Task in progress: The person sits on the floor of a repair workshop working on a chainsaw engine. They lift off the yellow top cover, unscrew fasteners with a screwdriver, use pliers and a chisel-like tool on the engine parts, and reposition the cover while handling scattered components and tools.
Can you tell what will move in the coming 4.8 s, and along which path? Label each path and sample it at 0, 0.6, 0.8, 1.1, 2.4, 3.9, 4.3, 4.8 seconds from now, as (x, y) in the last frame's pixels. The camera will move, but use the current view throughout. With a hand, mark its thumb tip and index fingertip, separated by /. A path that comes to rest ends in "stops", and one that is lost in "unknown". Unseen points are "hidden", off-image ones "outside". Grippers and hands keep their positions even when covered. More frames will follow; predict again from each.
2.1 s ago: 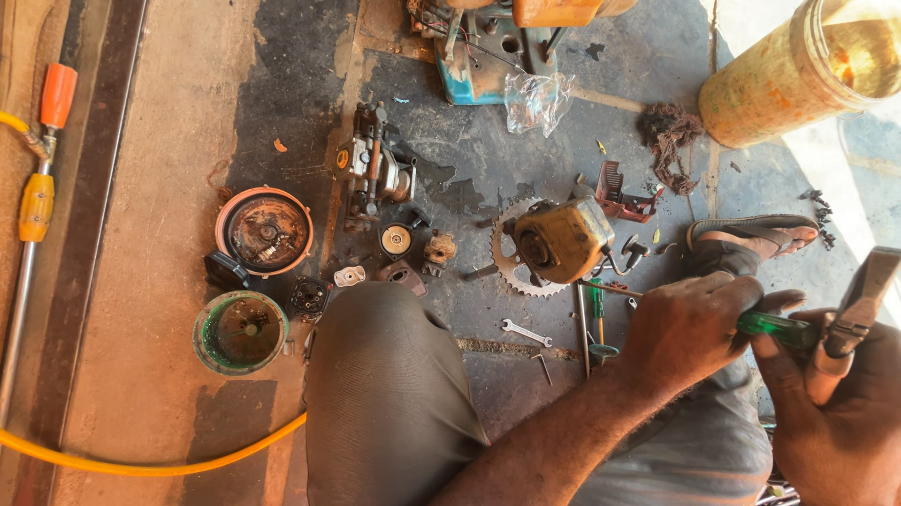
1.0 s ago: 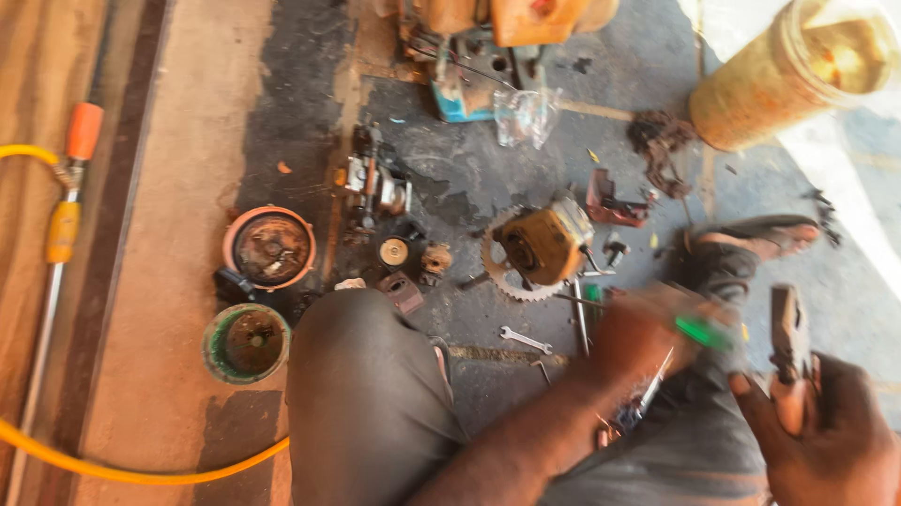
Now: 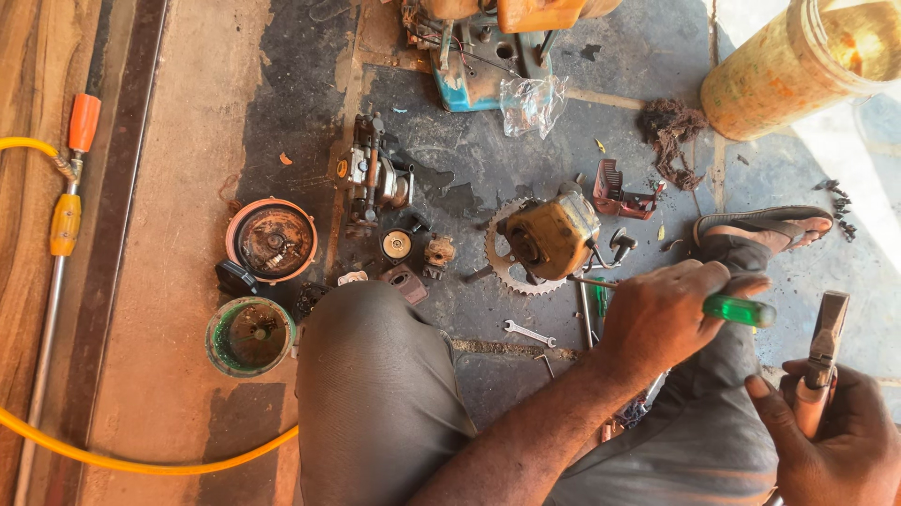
green-handled long screwdriver: (718, 306) (726, 312) (724, 309) (726, 308) (714, 295) (714, 286) (738, 322) (734, 312)
pliers with orange handles: (818, 374) (817, 373) (815, 374) (821, 372) (855, 382) hidden hidden (780, 401)
left hand: (739, 304)/(714, 292) (736, 312)/(720, 295) (737, 308)/(719, 291) (741, 306)/(720, 293) (735, 293)/(712, 283) (741, 279)/(709, 273) (766, 301)/(717, 314) (774, 291)/(718, 304)
right hand: (756, 388)/(794, 389) (754, 387)/(794, 388) (753, 389)/(793, 386) (757, 387)/(797, 390) (773, 396)/(818, 394) (766, 365)/(808, 356) (756, 403)/(788, 401) (722, 421)/(745, 424)

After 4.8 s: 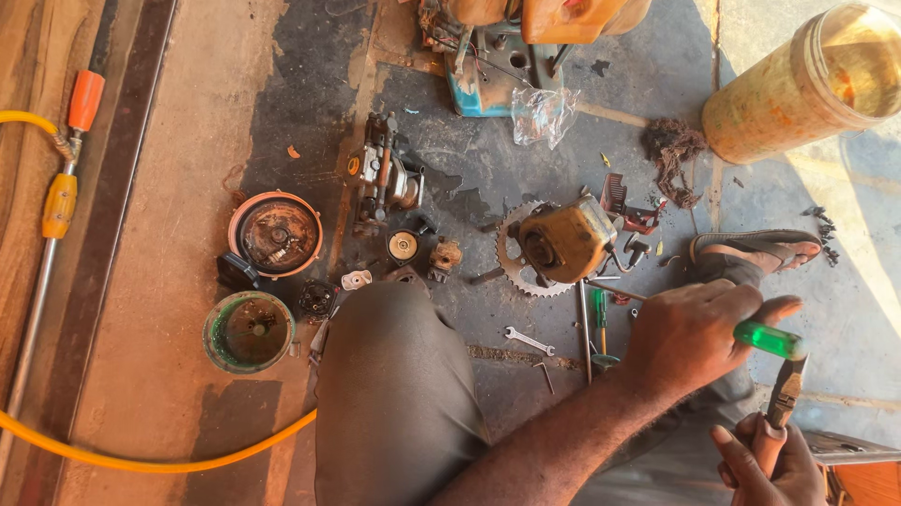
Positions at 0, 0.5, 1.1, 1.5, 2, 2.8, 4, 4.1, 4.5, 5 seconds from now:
green-handled long screwdriver: (748, 333) (740, 324) (730, 314) (733, 314) (729, 311) (729, 310) (743, 322) stops
pliers with orange handles: (776, 419) (776, 415) (781, 410) (786, 408) (787, 410) (790, 412) (844, 396) (840, 398) (829, 405) (828, 407)
left hand: (788, 314)/(732, 324) (781, 303)/(728, 316) (771, 291)/(725, 297) (773, 290)/(724, 303) (767, 288)/(728, 291) (763, 289)/(726, 292) (769, 304)/(729, 311) (765, 305)/(728, 311) (778, 301)/(726, 312) (779, 297)/(722, 312)
right hand: (720, 436)/(742, 439) (718, 436)/(739, 439) (722, 433)/(742, 437) (727, 431)/(748, 436) (727, 434)/(748, 438) (732, 434)/(752, 439) (766, 412)/(794, 412) (764, 413)/(793, 414) (758, 421)/(783, 419) (757, 421)/(780, 426)

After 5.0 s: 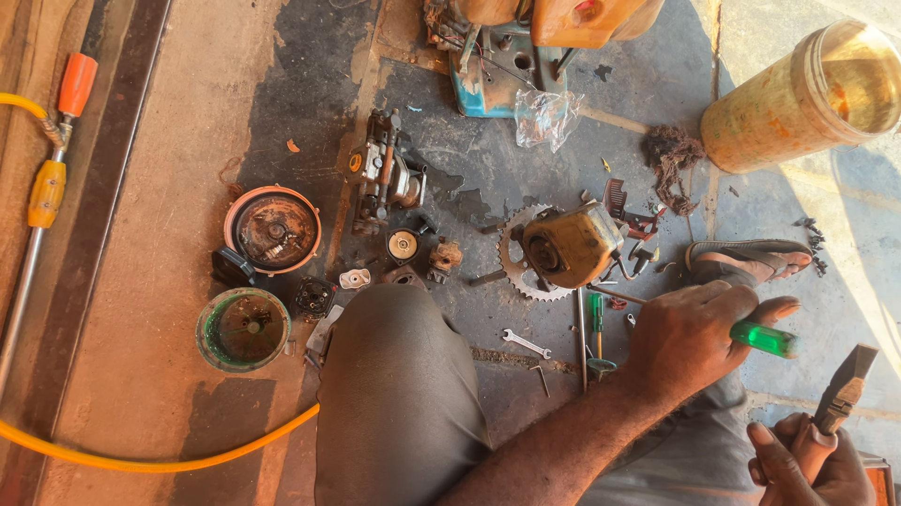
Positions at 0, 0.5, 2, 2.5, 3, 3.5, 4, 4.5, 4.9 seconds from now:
green-handled long screwdriver: (743, 332) (737, 327) (646, 315) stops
pliers with orange handles: (826, 420) (824, 422) (640, 378) (617, 378) (613, 376) (603, 379) (583, 341) stops
engine with yellow cover: (570, 246) (570, 246) (570, 246) (567, 247) (583, 227) (589, 253) (579, 251) stops
left hand: (789, 313)/(731, 325) (782, 306)/(729, 317) (579, 312)/(505, 282) (580, 292)/(543, 217) (608, 271)/(555, 200) (554, 298)/(605, 214) (535, 296)/(594, 210) stops
right hand: (756, 433)/(778, 437) (755, 433)/(776, 441) (617, 382)/(609, 384) (598, 382)/(590, 383) (594, 380)/(585, 384) (594, 393)/(577, 379) (595, 369)/(556, 344) (583, 367)/(541, 357) (572, 352)/(551, 367)

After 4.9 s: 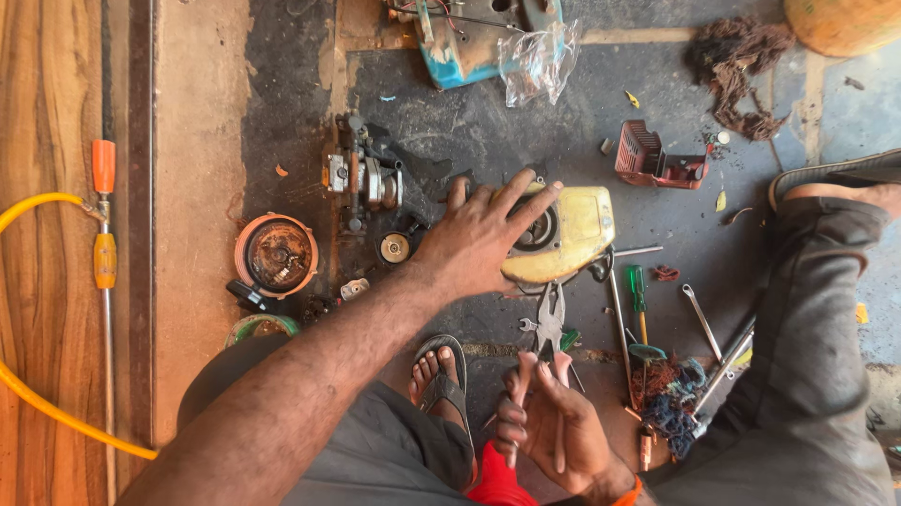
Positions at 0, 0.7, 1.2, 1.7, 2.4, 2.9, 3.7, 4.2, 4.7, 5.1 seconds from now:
pliers with orange handles: (546, 349) (604, 335) (550, 346) (602, 336) (592, 356) stops
engine with yellow cover: (555, 235) (555, 239) (557, 234) (561, 236) (561, 229) (565, 230) (576, 224) (579, 222) stops
T-handle driver with dark green grip: (646, 353) (646, 353) (646, 353) (646, 353) (646, 353) (656, 344) (678, 323) (650, 304) stops
left hand: (512, 300)/(554, 185) (520, 296)/(558, 188) (516, 298)/(558, 188) (520, 298)/(561, 188) (530, 301)/(561, 179) (533, 301)/(554, 178) (533, 283)/(553, 173) (538, 287)/(556, 173) (535, 278)/(558, 173) (537, 275)/(558, 172)
right hand: (543, 366)/(518, 386) (623, 350)/(605, 370) (549, 364)/(525, 383) (613, 351)/(599, 377) (580, 365)/(610, 364) (619, 361)/(647, 343) (662, 330)/(678, 307) (623, 301)/(643, 268) (632, 297)/(653, 268) (626, 294)/(648, 264)

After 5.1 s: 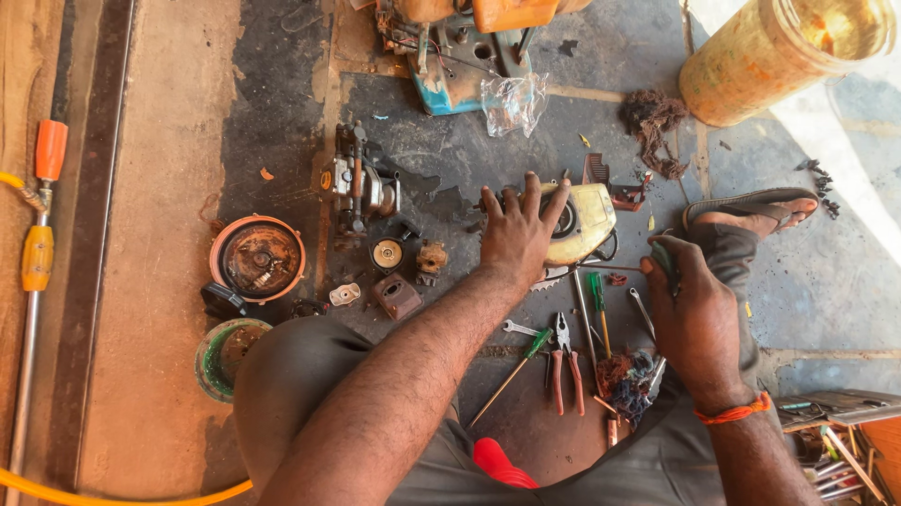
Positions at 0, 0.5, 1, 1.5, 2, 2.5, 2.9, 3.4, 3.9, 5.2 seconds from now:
T-handle driver with dark green grip: (662, 266) (636, 251) (597, 269) (623, 271) (592, 251) (618, 256) (641, 250) (644, 248) (645, 257) (673, 239)
left hand: (538, 271)/(563, 183) (534, 271)/(563, 184) (529, 261)/(565, 181) (532, 249)/(565, 184) (526, 253)/(572, 186) (537, 282)/(568, 186) (569, 280)/(588, 194) (582, 251)/(580, 207) (561, 244)/(557, 195) (580, 246)/(579, 201)
right hand: (647, 261)/(660, 239) (614, 255)/(617, 267) (593, 274)/(594, 298) (615, 287)/(617, 298) (601, 302)/(580, 252) (637, 277)/(614, 249) (639, 270)/(651, 237) (631, 258)/(647, 223) (658, 265)/(635, 250) (654, 243)/(683, 215)

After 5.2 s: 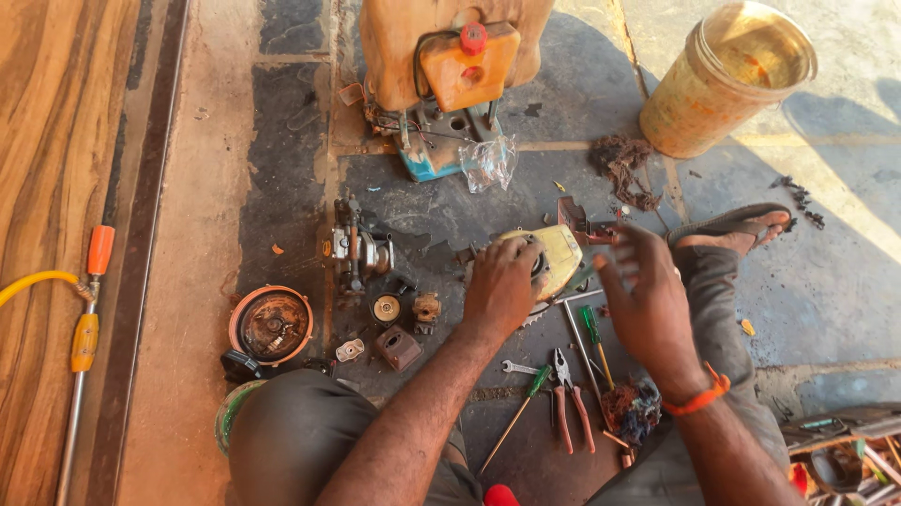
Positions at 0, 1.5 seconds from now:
T-handle driver with dark green grip: (608, 263) (595, 280)
left hand: (545, 281)/(537, 241) (560, 303)/(562, 286)
right hand: (592, 268)/(615, 242) (582, 295)/(597, 263)

